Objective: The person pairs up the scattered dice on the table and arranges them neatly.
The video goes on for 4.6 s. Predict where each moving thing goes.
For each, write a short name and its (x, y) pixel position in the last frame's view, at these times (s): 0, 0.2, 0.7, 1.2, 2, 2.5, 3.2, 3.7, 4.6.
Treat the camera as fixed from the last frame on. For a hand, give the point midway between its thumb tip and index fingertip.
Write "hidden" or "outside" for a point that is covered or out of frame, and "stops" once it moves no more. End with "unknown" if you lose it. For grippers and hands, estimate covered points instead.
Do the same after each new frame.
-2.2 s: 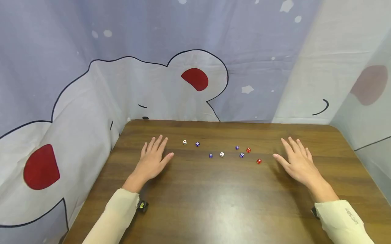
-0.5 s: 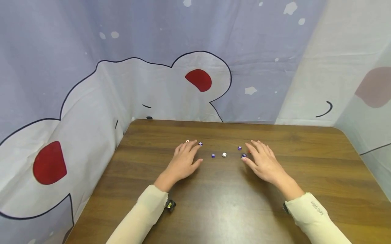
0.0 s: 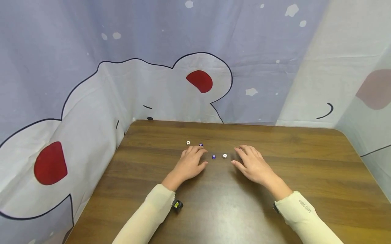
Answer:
white die: (225, 156) (225, 156) (225, 156) (225, 156) (224, 161) (222, 169) (221, 181) (222, 189) (223, 205)
left hand: (205, 156) (207, 156) (216, 155) (221, 156) (220, 161) (218, 168) (218, 179) (218, 189) (219, 205)
right hand: (231, 154) (228, 155) (224, 155) (223, 158) (223, 162) (220, 170) (220, 181) (221, 189) (221, 204)

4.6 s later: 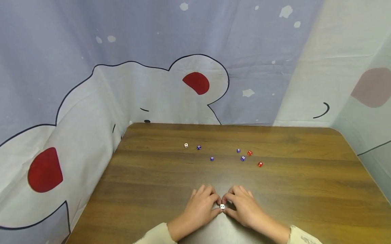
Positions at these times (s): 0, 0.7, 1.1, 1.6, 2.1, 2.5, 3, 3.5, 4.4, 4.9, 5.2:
white die with red dot: (186, 145) (186, 145) (186, 145) (186, 145) (186, 145) (186, 149) (189, 159) (193, 170) (202, 190) (211, 202) (214, 206)
left hand: (219, 207) (212, 199) (189, 159) (184, 144) (185, 146) (184, 150) (188, 160) (191, 170) (200, 190) (208, 202) (212, 206)

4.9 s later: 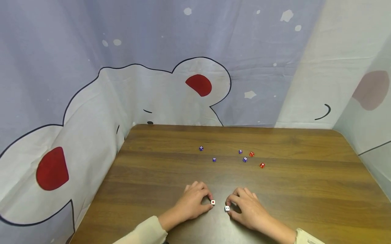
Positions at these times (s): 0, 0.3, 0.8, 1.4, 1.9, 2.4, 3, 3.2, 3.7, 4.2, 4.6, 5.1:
white die with red dot: (213, 202) (217, 206) (221, 210) stops
small blue die: (214, 160) (214, 160) (214, 160) (214, 160) (214, 160) (214, 160) (214, 159) (214, 159) (215, 160) (215, 162) (215, 164) (216, 171)
left hand: (210, 202) (214, 206) (218, 209) (220, 210) (215, 199) (210, 166) (212, 159) (212, 160) (212, 161) (212, 162) (212, 165) (213, 171)

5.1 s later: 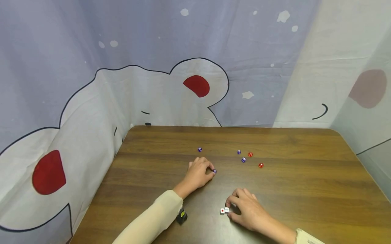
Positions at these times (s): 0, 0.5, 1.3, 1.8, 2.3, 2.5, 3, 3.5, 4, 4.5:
small blue die: (215, 171) (216, 176) (217, 185) (217, 190) (218, 194) stops
left hand: (212, 171) (213, 177) (214, 184) (214, 189) (215, 193) stops
right hand: (225, 210) (225, 210) (225, 210) (225, 210) (225, 211) (226, 211) (226, 205) (235, 171) (238, 154) (237, 152)

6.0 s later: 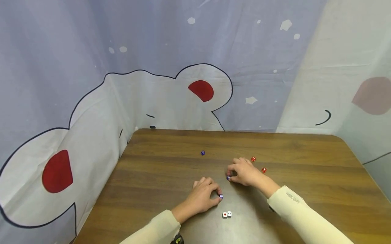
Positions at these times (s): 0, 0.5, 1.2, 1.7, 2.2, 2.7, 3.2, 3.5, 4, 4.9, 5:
small blue die: (229, 177) (229, 188) (230, 194) (227, 196) stops
left hand: (218, 196) (218, 196) (219, 196) (219, 196) (220, 196) (218, 195) (209, 178) (202, 161) (201, 153) (203, 156) (204, 157)
right hand: (227, 177) (228, 188) (229, 194) (226, 195) stops

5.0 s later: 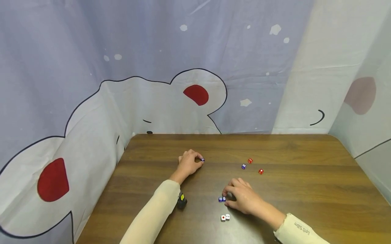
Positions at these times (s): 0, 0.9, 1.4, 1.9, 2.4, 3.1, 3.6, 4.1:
blue die: (203, 160) (206, 167) (208, 170) (209, 173) (210, 176) (215, 179) (217, 182) (217, 183)
left hand: (201, 160) (205, 167) (207, 171) (208, 173) (209, 176) (213, 180) (215, 183) (215, 183)
right hand: (222, 198) (224, 198) (227, 196) (231, 190) (234, 184) (242, 171) (243, 168) (242, 167)

